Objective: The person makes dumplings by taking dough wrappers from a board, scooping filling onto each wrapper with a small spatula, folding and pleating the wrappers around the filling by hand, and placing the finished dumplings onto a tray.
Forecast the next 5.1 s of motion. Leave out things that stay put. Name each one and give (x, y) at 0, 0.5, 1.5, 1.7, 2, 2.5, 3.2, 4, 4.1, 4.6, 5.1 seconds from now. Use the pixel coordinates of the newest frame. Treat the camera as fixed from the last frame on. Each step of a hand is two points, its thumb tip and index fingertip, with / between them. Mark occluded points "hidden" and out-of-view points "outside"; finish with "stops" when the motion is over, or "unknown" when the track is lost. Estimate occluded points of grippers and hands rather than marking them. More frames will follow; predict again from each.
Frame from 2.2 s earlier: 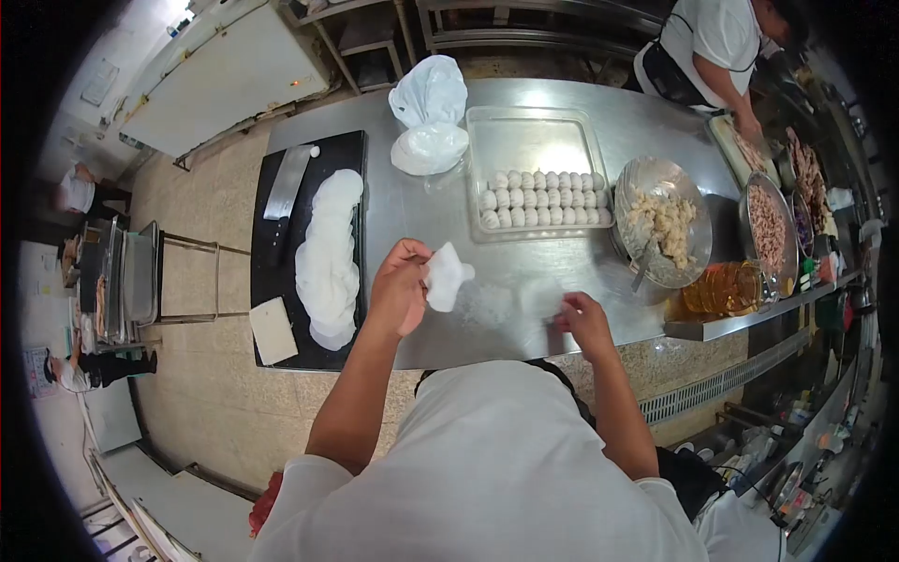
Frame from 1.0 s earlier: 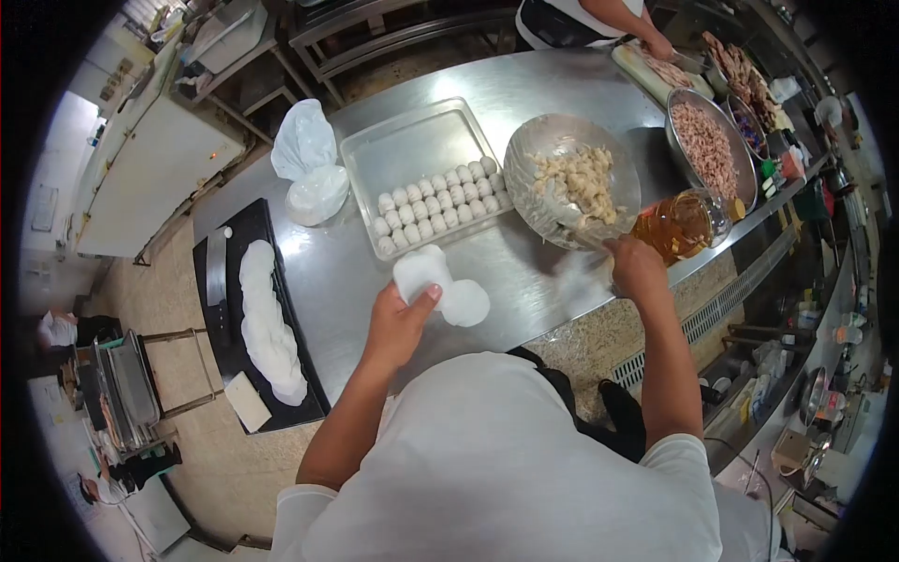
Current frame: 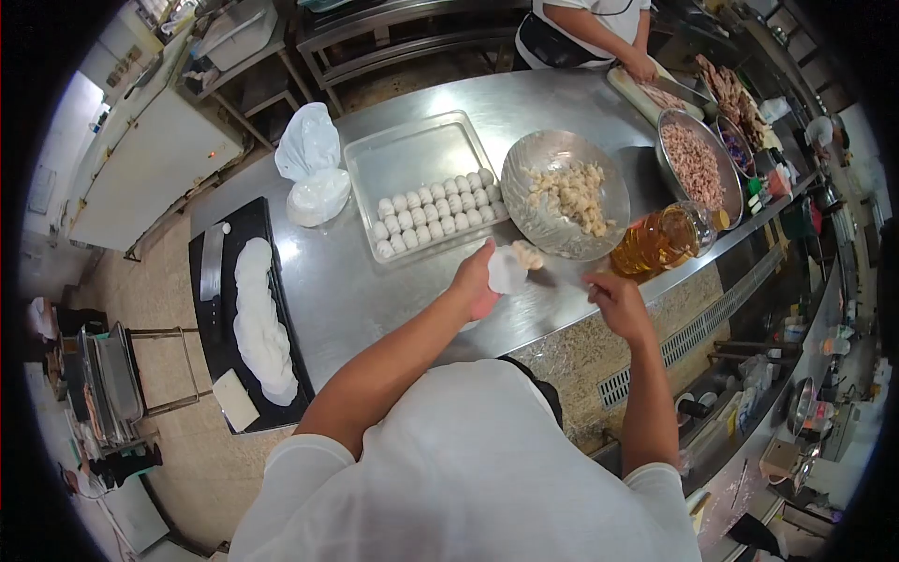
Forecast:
small metal spatula: (559, 274) (526, 283) (557, 250) stops
white dumpling wrapper: (508, 268) (486, 284) (383, 315) (373, 361) (375, 404) (385, 409) (384, 409) (408, 414) (404, 411) (401, 394) (377, 360)
left hand: (491, 236)/(512, 245) (464, 242)/(499, 255) (328, 295)/(400, 273) (421, 408)/(402, 323) (434, 435)/(415, 360) (429, 421)/(411, 379) (427, 414)/(410, 380) (420, 414)/(407, 376) (422, 413)/(410, 379) (407, 413)/(398, 374) (375, 353)/(369, 296)
right hand: (596, 292)/(587, 276) (580, 292)/(568, 283) (431, 327)/(430, 315) (415, 374)/(426, 331) (425, 401)/(431, 378) (449, 404)/(442, 393) (439, 400)/(427, 392) (427, 397)/(421, 388) (431, 400)/(420, 393) (427, 391)/(418, 384) (397, 383)/(379, 342)

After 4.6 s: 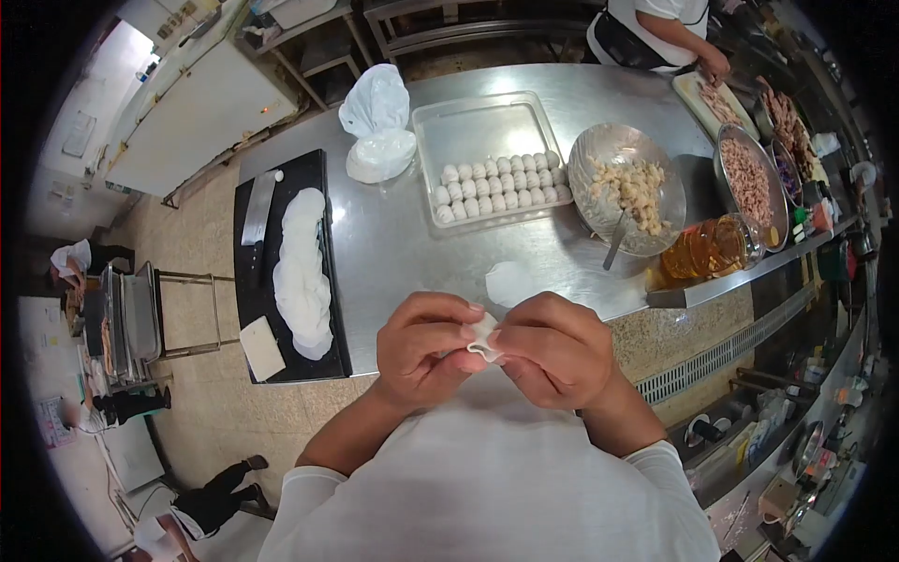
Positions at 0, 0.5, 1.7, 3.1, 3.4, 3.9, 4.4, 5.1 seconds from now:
small metal spatula: (615, 242) (615, 242) (615, 242) (615, 242) (635, 228) (635, 235) (634, 242) (645, 242)
white dumpling wrapper: (483, 340) (463, 306) (437, 163) (440, 176) stops
white dumpling wrapper: (510, 284) (510, 284) (510, 284) hidden (486, 276) (500, 284) (544, 243) (551, 234)
left hand: (478, 365)/(473, 324) (443, 303)/(443, 246) (441, 242)/(433, 221) (513, 276)/(512, 273) (485, 252)/(490, 254) (487, 281)/(499, 264) (540, 223)/(545, 232) (539, 205)/(556, 213)
right hand: (498, 346)/(496, 335) (464, 336)/(456, 288) (439, 164)/(436, 150) (578, 259)/(586, 248) (637, 249)/(643, 242) (659, 251)/(653, 245) (661, 265)/(655, 255) (667, 261)/(661, 248)

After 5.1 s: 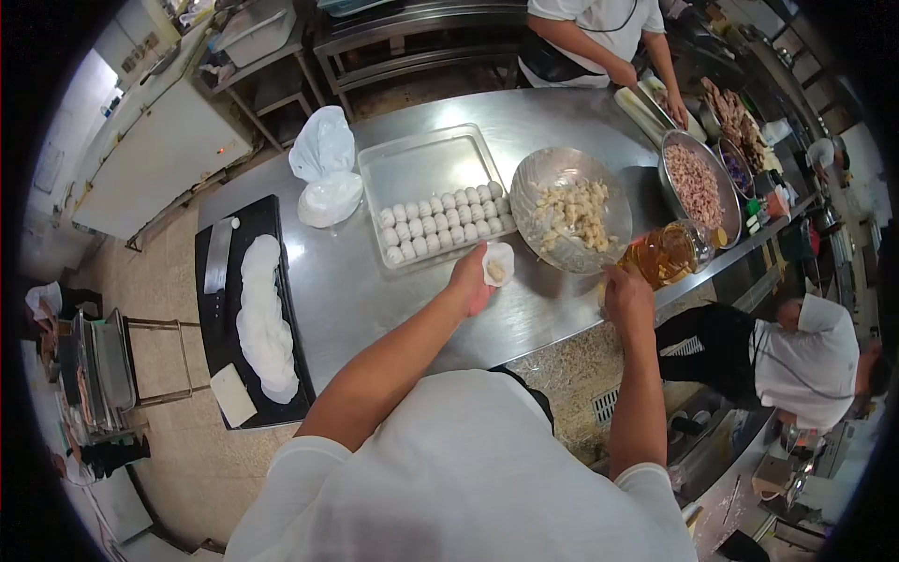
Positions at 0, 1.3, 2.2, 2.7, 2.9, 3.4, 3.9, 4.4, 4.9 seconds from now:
small metal spatula: (590, 261) (553, 275) (569, 265) stops
white dumpling wrapper: (497, 264) (497, 265) (424, 340) (433, 382) (425, 383) (419, 381) (430, 375) (441, 367) (446, 366)
left hand: (483, 237)/(501, 242) (475, 234)/(502, 241) (456, 374)/(446, 310) (471, 426)/(463, 352) (474, 406)/(456, 352) (446, 386)/(431, 354) (459, 388)/(445, 354) (471, 377)/(456, 348) (459, 377)/(447, 350)
right hand: (614, 277)/(607, 265) (595, 297)/(588, 284) (459, 368)/(477, 313) (475, 377)/(480, 367) (472, 375)/(478, 364) (465, 379)/(461, 366) (461, 367)/(463, 357) (469, 360)/(472, 349) (464, 369)/(461, 358)

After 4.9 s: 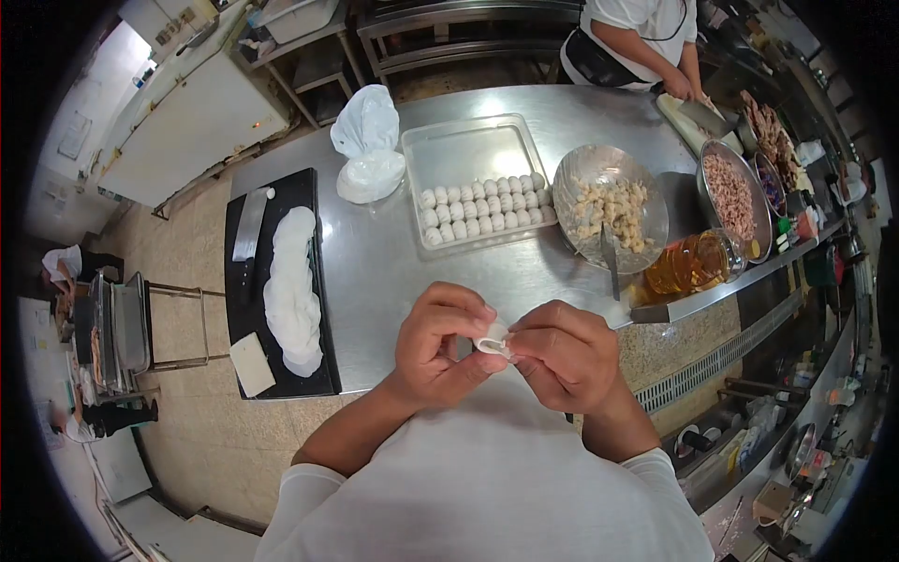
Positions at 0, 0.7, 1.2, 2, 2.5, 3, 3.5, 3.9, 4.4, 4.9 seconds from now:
white dumpling wrapper: (492, 344) (502, 341) (488, 300) (526, 190) (529, 168) stops
left hand: (505, 356)/(496, 327) (510, 368)/(507, 325) (468, 291)/(484, 251) (444, 238)/(444, 208) (431, 251)/(430, 234) (291, 275)/(266, 270) (288, 291)/(267, 281) (297, 313)/(279, 303) (292, 309)/(284, 309) (237, 300)/(232, 293)
right hand: (509, 349)/(510, 336) (513, 342)/(519, 333) (490, 333)/(491, 280) (529, 198)/(521, 181) (537, 169)/(526, 161) (494, 261)/(489, 246) (488, 313)/(484, 297) (479, 314)/(474, 300) (483, 330)/(480, 316) (493, 333)/(491, 319)

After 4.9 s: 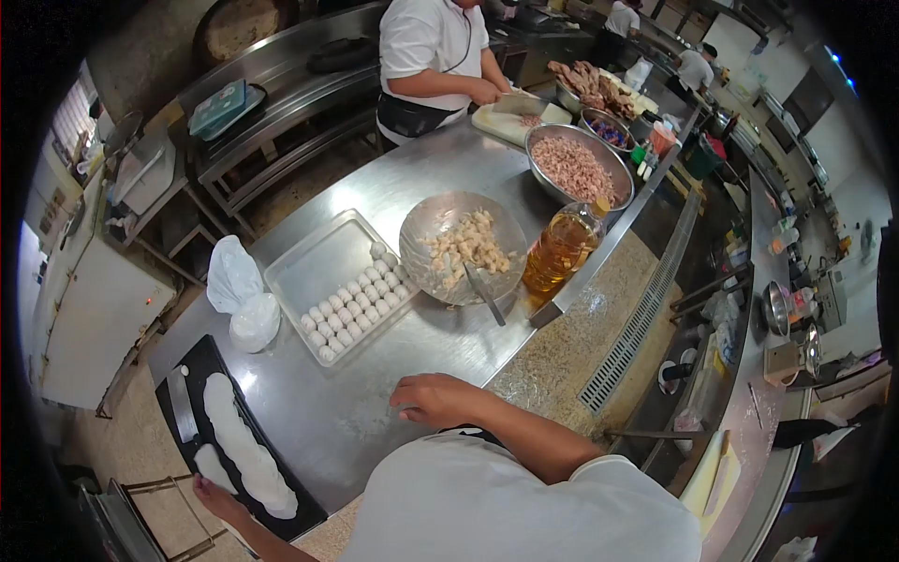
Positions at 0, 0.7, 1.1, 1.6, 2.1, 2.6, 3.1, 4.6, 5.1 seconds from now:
white dumpling wrapper: (214, 468) (369, 413) (377, 407) (371, 403) (367, 402) (362, 403) (364, 407) stops
white dumpling wrapper: (214, 468) (369, 413) (377, 407) (371, 403) (367, 402) (362, 403) (364, 407) stops
left hand: (203, 475)/(197, 471) (332, 419)/(329, 404) (335, 412)/(336, 399) (368, 411)/(353, 389) (362, 406)/(353, 396) (359, 404)/(355, 397) (356, 404)/(356, 401) (368, 415)/(361, 395) (362, 419)/(356, 395)
right hand: (406, 413)/(399, 401) (385, 372)/(364, 378) (388, 378)/(379, 377) (380, 389)/(367, 382) (377, 392)/(367, 387) (371, 401)/(361, 394) (373, 402)/(362, 396) (378, 391)/(367, 387) (374, 390)/(364, 387)

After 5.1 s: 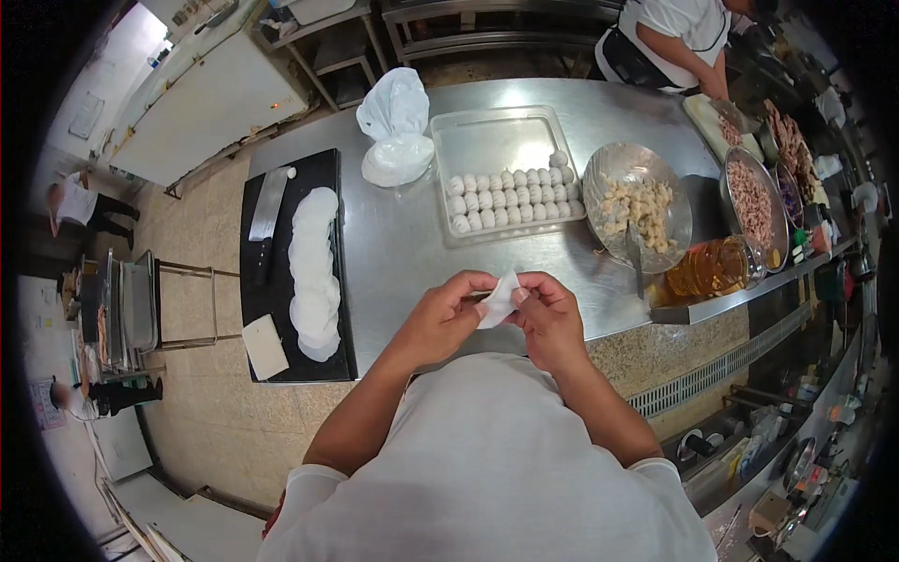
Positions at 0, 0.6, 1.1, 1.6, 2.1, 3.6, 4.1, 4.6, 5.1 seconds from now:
small metal spatula: (635, 260) (635, 260) (635, 260) (635, 260) (635, 260) (639, 248) (635, 253) (632, 251) (607, 274)
white dumpling wrapper: (499, 299) (495, 299) (512, 298) (510, 308) (513, 302) (480, 271) (527, 313) (538, 272) (560, 259)
white dumpling wrapper: (499, 299) (496, 300) (519, 292) (510, 314) (512, 311) (470, 287) (462, 288) stops
left hand: (484, 308)/(493, 280) (486, 309)/(498, 281) (489, 323)/(505, 287) (505, 302)/(497, 294) (505, 294)/(491, 292) (438, 244)/(496, 243) (527, 302)/(529, 302) (544, 272)/(543, 264) (550, 227)/(562, 235)
right hand: (516, 286)/(507, 278) (515, 281)/(510, 272) (527, 283)/(522, 278) (527, 293)/(522, 285) (528, 280)/(523, 273) (647, 270)/(649, 266) (666, 275)/(658, 263) (661, 272)/(652, 262) (636, 303)/(631, 288)

